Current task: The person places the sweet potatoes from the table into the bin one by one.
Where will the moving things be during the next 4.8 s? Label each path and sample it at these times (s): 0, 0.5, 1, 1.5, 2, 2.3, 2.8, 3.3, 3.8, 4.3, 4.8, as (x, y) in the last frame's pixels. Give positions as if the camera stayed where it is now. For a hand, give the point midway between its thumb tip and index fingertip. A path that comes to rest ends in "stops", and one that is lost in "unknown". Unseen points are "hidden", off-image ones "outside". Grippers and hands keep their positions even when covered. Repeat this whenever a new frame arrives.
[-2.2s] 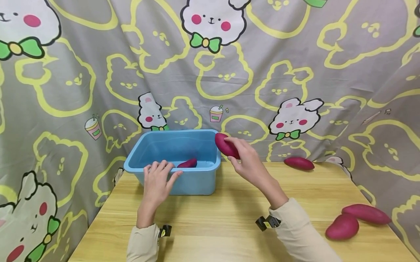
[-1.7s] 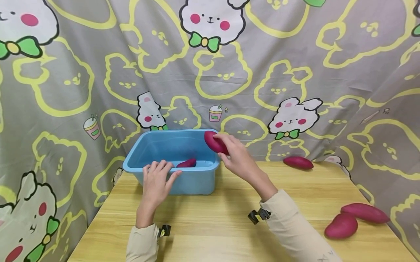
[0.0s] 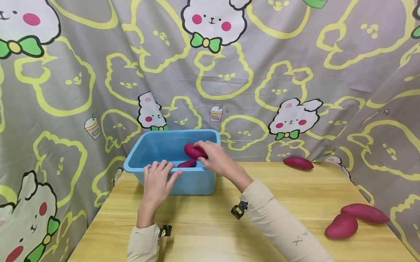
plump purple sweet potato: (195, 151) (195, 157) (200, 161) (204, 166) stops
right hand: (195, 153) (196, 156) (201, 157) (216, 163) (230, 170) (237, 173) (250, 177) (264, 180) (280, 176) (296, 175) (312, 174)

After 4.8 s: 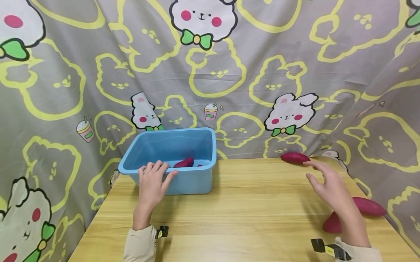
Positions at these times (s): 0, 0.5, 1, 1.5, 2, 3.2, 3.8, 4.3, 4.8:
long purple sweet potato: (364, 206) (364, 206) (364, 206) (364, 206) (364, 206) (361, 200) (362, 200) (362, 195) (361, 193)
right hand: (308, 170) (324, 170) (342, 174) (353, 183) (360, 192) (361, 201) (363, 200) (363, 194) (362, 190)

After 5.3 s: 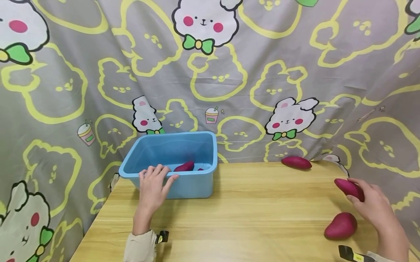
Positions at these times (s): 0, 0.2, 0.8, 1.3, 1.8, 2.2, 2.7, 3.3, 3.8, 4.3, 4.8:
long purple sweet potato: (352, 190) (347, 188) (337, 185) (332, 183) (327, 183) (323, 182) (319, 181) (309, 180) (301, 182) (292, 183) (286, 183)
right hand: (354, 187) (349, 185) (339, 183) (333, 182) (327, 181) (324, 180) (319, 180) (309, 180) (300, 181) (292, 182) (285, 183)

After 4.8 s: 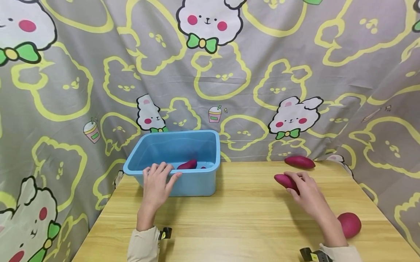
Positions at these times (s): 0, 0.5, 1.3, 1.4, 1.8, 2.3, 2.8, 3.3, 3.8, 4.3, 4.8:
long purple sweet potato: (289, 183) (283, 183) (275, 179) (273, 178) (266, 175) (259, 170) (256, 165) (251, 161) (245, 158) (240, 154) (232, 150)
right hand: (288, 182) (283, 182) (273, 178) (272, 178) (264, 175) (258, 169) (254, 165) (249, 161) (243, 159) (238, 154) (231, 150)

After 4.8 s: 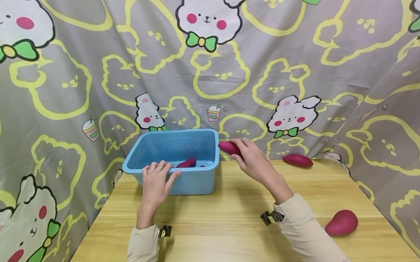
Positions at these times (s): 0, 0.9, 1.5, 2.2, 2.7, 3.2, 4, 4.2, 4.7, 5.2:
long purple sweet potato: (232, 148) (220, 145) (211, 146) (203, 148) (198, 151) (195, 158) (208, 164) stops
right hand: (231, 149) (218, 145) (210, 146) (202, 148) (197, 152) (194, 158) (202, 158) (207, 160) (221, 167) (238, 173)

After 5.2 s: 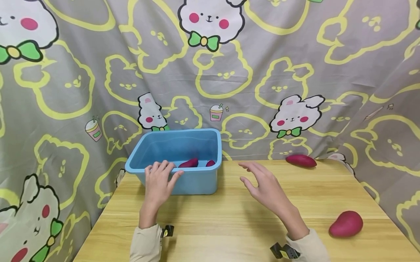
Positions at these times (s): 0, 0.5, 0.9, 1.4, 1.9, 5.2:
right hand: (240, 173) (255, 177) (267, 176) (289, 174) (305, 175) unknown

